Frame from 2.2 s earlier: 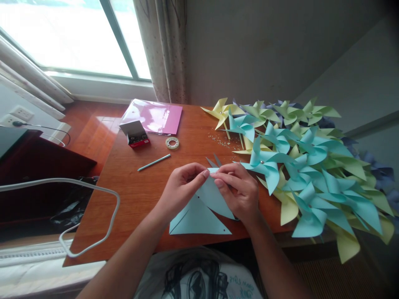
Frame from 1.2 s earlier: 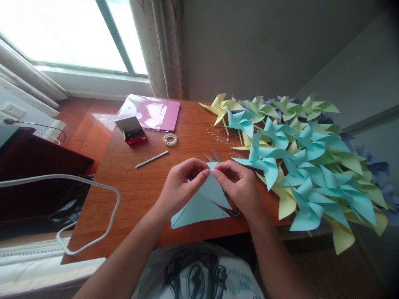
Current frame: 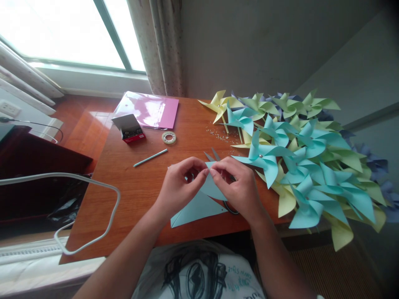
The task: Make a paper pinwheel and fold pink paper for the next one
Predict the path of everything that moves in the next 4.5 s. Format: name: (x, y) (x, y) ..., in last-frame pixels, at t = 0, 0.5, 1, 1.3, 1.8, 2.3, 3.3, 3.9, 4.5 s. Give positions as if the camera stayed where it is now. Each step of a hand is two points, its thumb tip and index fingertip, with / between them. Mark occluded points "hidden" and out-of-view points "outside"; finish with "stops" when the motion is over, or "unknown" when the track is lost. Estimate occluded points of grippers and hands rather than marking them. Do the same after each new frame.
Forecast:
black and white scissors: (216, 160) (216, 160) (216, 160) (216, 160) (216, 160) (216, 160) (216, 160) (216, 160) (225, 172)
right hand: (213, 170)/(210, 175) (214, 170)/(212, 174) (215, 171)/(212, 175) (213, 174)/(205, 172) (215, 171)/(211, 172) (213, 174)/(206, 169) (214, 170)/(211, 171) (227, 169)/(221, 169) (233, 193)/(236, 173)

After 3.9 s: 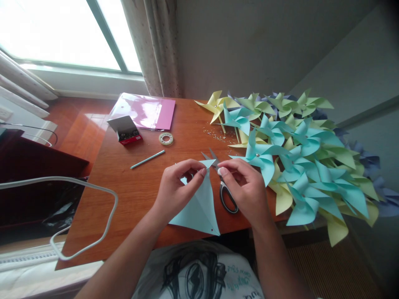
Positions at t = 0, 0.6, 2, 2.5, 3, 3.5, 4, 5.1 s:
black and white scissors: (220, 171) (222, 172) (222, 180) stops
right hand: (224, 169)/(218, 169) (231, 192)/(233, 173) (231, 199)/(227, 176) (233, 200)/(229, 176) stops

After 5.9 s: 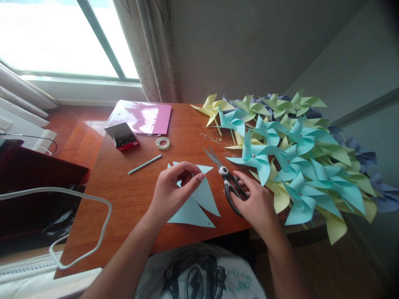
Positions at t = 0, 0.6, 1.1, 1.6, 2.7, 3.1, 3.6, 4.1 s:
light blue paper square with diagonal cuts: (193, 199) (192, 197) (193, 199) (195, 197) (199, 202) stops
right hand: (229, 188)/(233, 172) (232, 185)/(236, 171) (233, 187)/(235, 171) (231, 189)/(232, 176) (214, 184)/(209, 179) (214, 186)/(209, 184) stops

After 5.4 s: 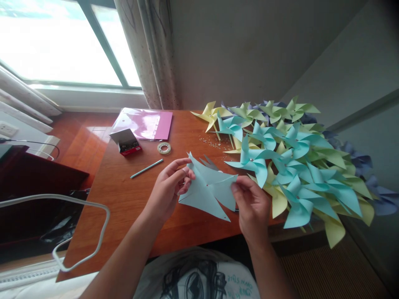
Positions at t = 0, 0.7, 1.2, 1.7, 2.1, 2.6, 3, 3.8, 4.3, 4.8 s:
light blue paper square with diagonal cuts: (207, 187) (194, 192) (194, 198) (194, 200) (195, 203) (196, 206) (196, 207) (195, 205) stops
left hand: (192, 168)/(192, 162) (189, 165)/(184, 167) (196, 174)/(194, 174) (197, 175)/(196, 173) (200, 175)/(199, 177) (201, 172)/(199, 177) (202, 174)/(201, 179) stops
right hand: (233, 184)/(233, 182) (220, 193)/(220, 192) (215, 170)/(209, 170) (199, 167)/(194, 170) (202, 173)/(197, 174) (206, 175)/(199, 174) (203, 174)/(200, 173) stops

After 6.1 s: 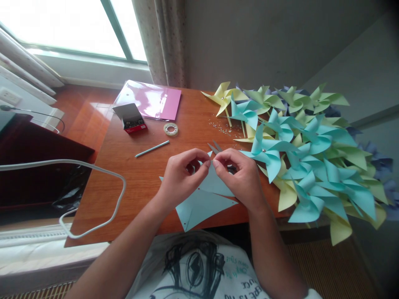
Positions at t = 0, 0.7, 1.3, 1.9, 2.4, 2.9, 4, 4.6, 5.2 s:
right hand: (216, 162)/(214, 166) (215, 162)/(214, 166) (216, 162)/(212, 164) (216, 162)/(210, 160) (215, 164)/(206, 160) (216, 161)/(210, 163) (211, 169)/(204, 158) (216, 159)/(211, 158) (215, 160)/(215, 163)

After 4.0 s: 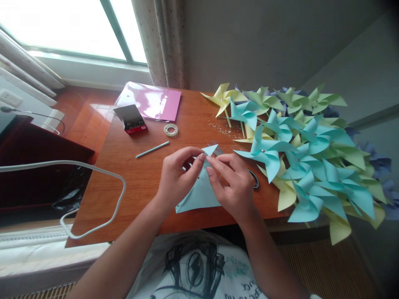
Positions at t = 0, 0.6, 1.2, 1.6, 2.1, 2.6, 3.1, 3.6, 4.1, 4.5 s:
light blue paper square with diagonal cuts: (199, 186) (203, 194) (202, 196) (201, 196) stops
black and white scissors: (231, 165) (231, 165) (231, 165) (231, 165) (229, 163) (242, 161) (229, 169) stops
left hand: (207, 158)/(207, 160) (210, 161)/(211, 164) (213, 164)/(213, 165) (211, 163)/(211, 167) (211, 162)/(210, 167) (211, 162)/(211, 166) (210, 164)/(214, 165) stops
right hand: (211, 170)/(204, 158) (215, 159)/(211, 159) (215, 161)/(215, 163) (224, 159)/(219, 160) (237, 182)/(238, 166) (238, 184)/(242, 164) (232, 191)/(235, 165) (232, 192)/(236, 166) (233, 192)/(236, 166) (235, 190)/(237, 166)

